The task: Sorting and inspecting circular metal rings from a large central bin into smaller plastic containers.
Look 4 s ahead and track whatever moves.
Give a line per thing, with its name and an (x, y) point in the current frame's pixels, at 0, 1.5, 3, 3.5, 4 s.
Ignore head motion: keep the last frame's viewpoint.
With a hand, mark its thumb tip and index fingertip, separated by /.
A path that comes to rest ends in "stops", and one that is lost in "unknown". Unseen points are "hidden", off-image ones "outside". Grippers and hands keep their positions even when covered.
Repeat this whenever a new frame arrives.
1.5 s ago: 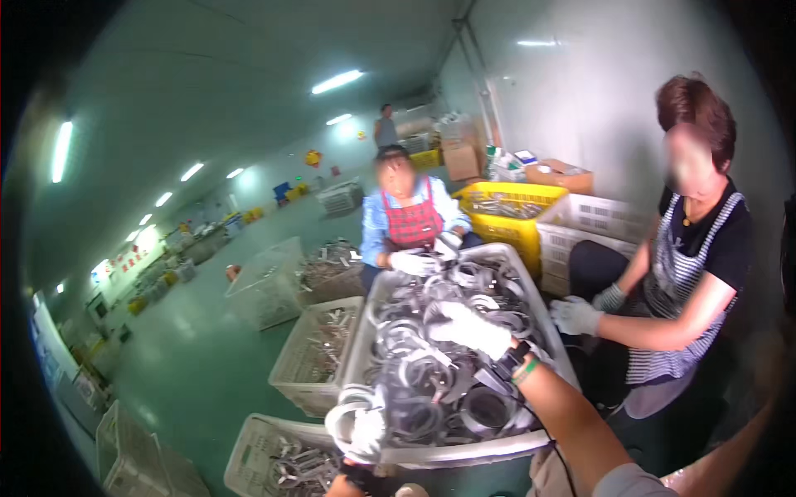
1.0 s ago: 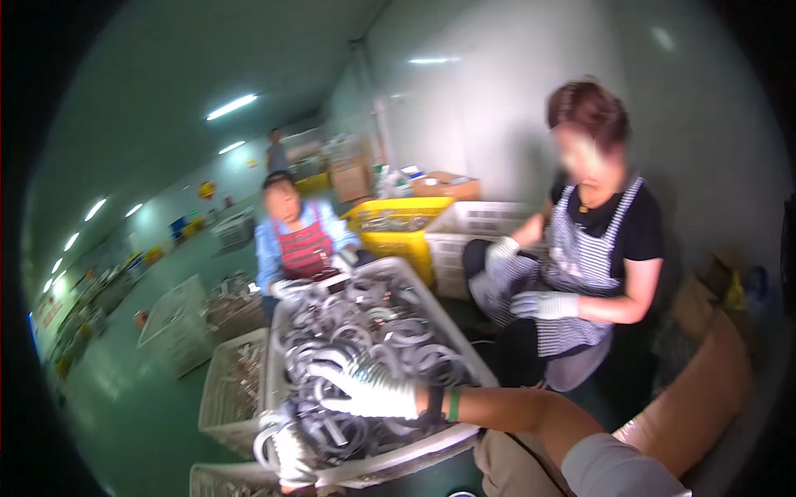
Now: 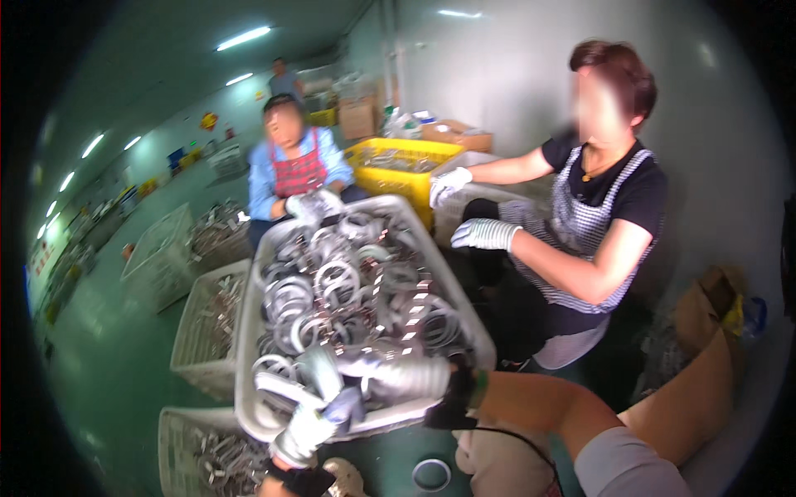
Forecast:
bunch of metal rings: (298, 385) (258, 375) (210, 416) (207, 404) (210, 394)
wire rack with clipped rings: hidden hidden hidden (285, 364) (289, 345)
left hand: (354, 399)/(358, 416) (292, 404)/(292, 395) (172, 394)/(180, 402) (247, 386)/(245, 378) (244, 370)/(248, 368)
right hand: (341, 369)/(329, 374) (354, 326)/(342, 333) unknown

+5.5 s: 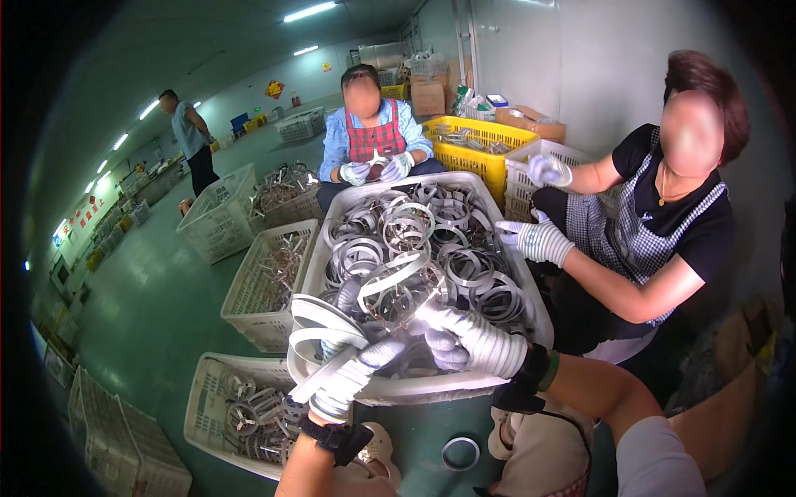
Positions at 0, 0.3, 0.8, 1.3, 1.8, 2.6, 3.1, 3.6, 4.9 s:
bunch of metal rings: (323, 342) (321, 348) (316, 347) (311, 364) (317, 370) (320, 377) (388, 384) (347, 378) (313, 378)
wire rack with clipped rings: (398, 288) (403, 290) (404, 301) (408, 315) (418, 326) (423, 332) (478, 327) (500, 307) (420, 317)
left hand: (402, 346)/(360, 291) (403, 346)/(369, 305) (396, 352)/(347, 296) (398, 367)/(368, 326) (382, 369)/(364, 343) (397, 370)/(374, 349) (445, 403)/(434, 370) (410, 383)/(406, 369) (387, 377)/(369, 349)
right hand: (433, 307)/(415, 334) (436, 314)/(416, 340) (434, 322)/(420, 343) (443, 332)/(423, 362) (432, 354)/(419, 360) (455, 351)/(434, 375) (445, 365)/(431, 349) (475, 314)/(459, 316) (460, 344)/(457, 321)

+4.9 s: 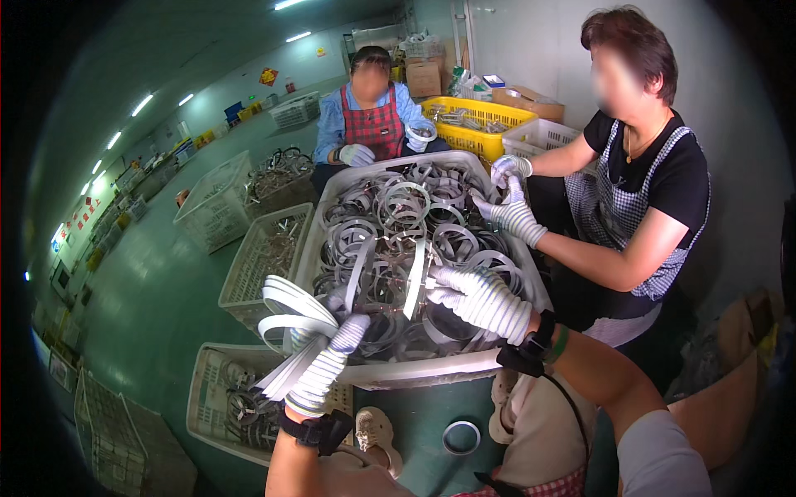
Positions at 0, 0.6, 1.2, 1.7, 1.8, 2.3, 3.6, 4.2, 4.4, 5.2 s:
bunch of metal rings: (296, 331) (283, 331) (292, 327) (290, 337) (295, 333) (296, 337) (315, 344) (281, 341) (281, 336) (271, 341)
wire rack with clipped rings: (396, 276) (395, 271) (384, 278) (378, 285) (384, 280) (391, 283) (467, 267) (425, 275) (396, 284) (380, 296)
left hand: (362, 326)/(347, 303) (343, 305)/(331, 279) (356, 309)/(354, 302) (353, 317)/(327, 284) (361, 322)/(325, 286) (366, 324)/(354, 304) (377, 329)/(370, 303) (314, 302)/(323, 306) (309, 301)/(320, 298) (320, 311)/(328, 319)
right hand: (433, 300)/(431, 280) (428, 295)/(418, 295) (420, 297)/(418, 317) (418, 297)/(405, 322) (424, 295)/(410, 321) (432, 295)/(418, 322) (442, 289)/(423, 291) (433, 301)/(426, 290) (429, 308)/(423, 294) (438, 311)/(431, 291)

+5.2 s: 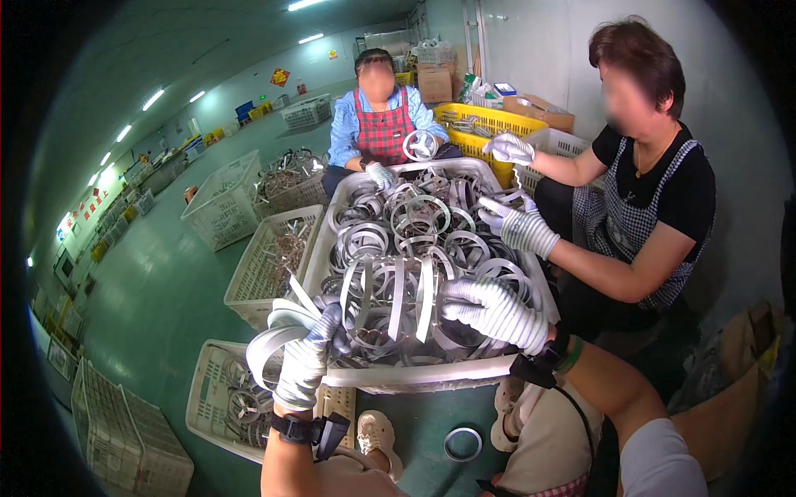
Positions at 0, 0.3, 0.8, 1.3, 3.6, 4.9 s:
bunch of metal rings: (284, 338) (282, 339) (289, 341) (297, 335) (237, 432) (291, 363)
left hand: (334, 310)/(341, 318) (338, 313)/(346, 319) (343, 326)/(349, 326) (347, 323)/(342, 310) (233, 411)/(235, 413) (339, 344)/(346, 333)
right hand: (449, 315)/(443, 295) (450, 319)/(445, 294) (451, 307)/(447, 287) (452, 307)/(443, 300) (438, 316)/(432, 322) (440, 432)/(441, 430)

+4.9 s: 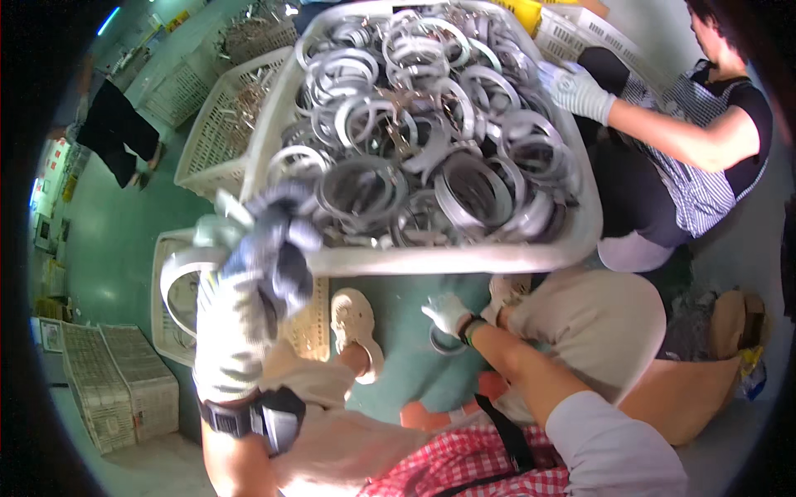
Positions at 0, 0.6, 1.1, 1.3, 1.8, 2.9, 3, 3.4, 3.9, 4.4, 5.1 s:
bunch of metal rings: (211, 267) (234, 258) (293, 239) (307, 223) (272, 219) (301, 177) (275, 187) (297, 187) (293, 195) (256, 214) (334, 224)
single metal ring: (448, 338) (453, 344) (391, 227) (373, 230) hidden hidden hidden hidden hidden hidden hidden
wire rack with clipped rings: hidden hidden hidden hidden hidden hidden hidden (404, 109) (404, 114) (416, 106) (430, 160)
left hand: (286, 221)/(303, 199) (288, 226)/(302, 215) (332, 233)/(338, 210) (358, 229)/(368, 223) (316, 189)/(322, 173) (353, 161)/(356, 162) (334, 150)/(343, 154) (346, 129)/(350, 142) (377, 152)/(382, 167) (307, 147)/(312, 156) (366, 176)/(367, 170)
right hand: (431, 317)/(431, 314) (432, 327)/(428, 328) (425, 191)/(417, 186) (407, 169)/(395, 163) (399, 124)/(403, 98) (405, 123)/(391, 98) (409, 110)/(400, 79) (405, 170)/(395, 162) (472, 126)/(443, 128) (489, 143)/(476, 142) (447, 172)/(425, 164)

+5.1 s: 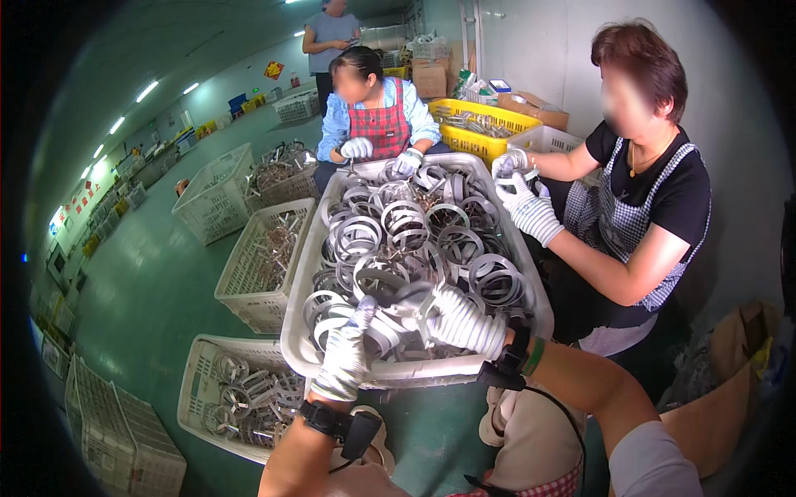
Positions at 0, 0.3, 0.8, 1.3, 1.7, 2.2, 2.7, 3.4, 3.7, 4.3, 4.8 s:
bunch of metal rings: (348, 333) (341, 319) (326, 319) (301, 319) (292, 324) (290, 325) (297, 323) (300, 320) (337, 324) (327, 320) (332, 318)
wire rack with clipped rings: (404, 296) (408, 284) (430, 279) (385, 275) (387, 289) (383, 295) (401, 278) (390, 276) (404, 272) (406, 273) (411, 271)
left hand: (367, 306)/(368, 303) (380, 333)/(380, 331) (373, 324)/(372, 311) (323, 288)/(332, 287) (318, 300)/(325, 300) (320, 305)/(326, 304) (362, 338)/(357, 314) (358, 315)/(350, 311) (398, 328)/(385, 313) (401, 325)/(383, 292) (400, 323)/(390, 308)
right hand: (415, 302)/(402, 298) (417, 297)/(407, 292) (450, 274)/(432, 274) (438, 297)/(432, 284) (447, 307)/(436, 290) (445, 305)/(436, 288) (460, 287)/(452, 265) (440, 304)/(431, 315) (438, 298)/(425, 307) (442, 297)/(418, 315) (434, 303)/(424, 306)

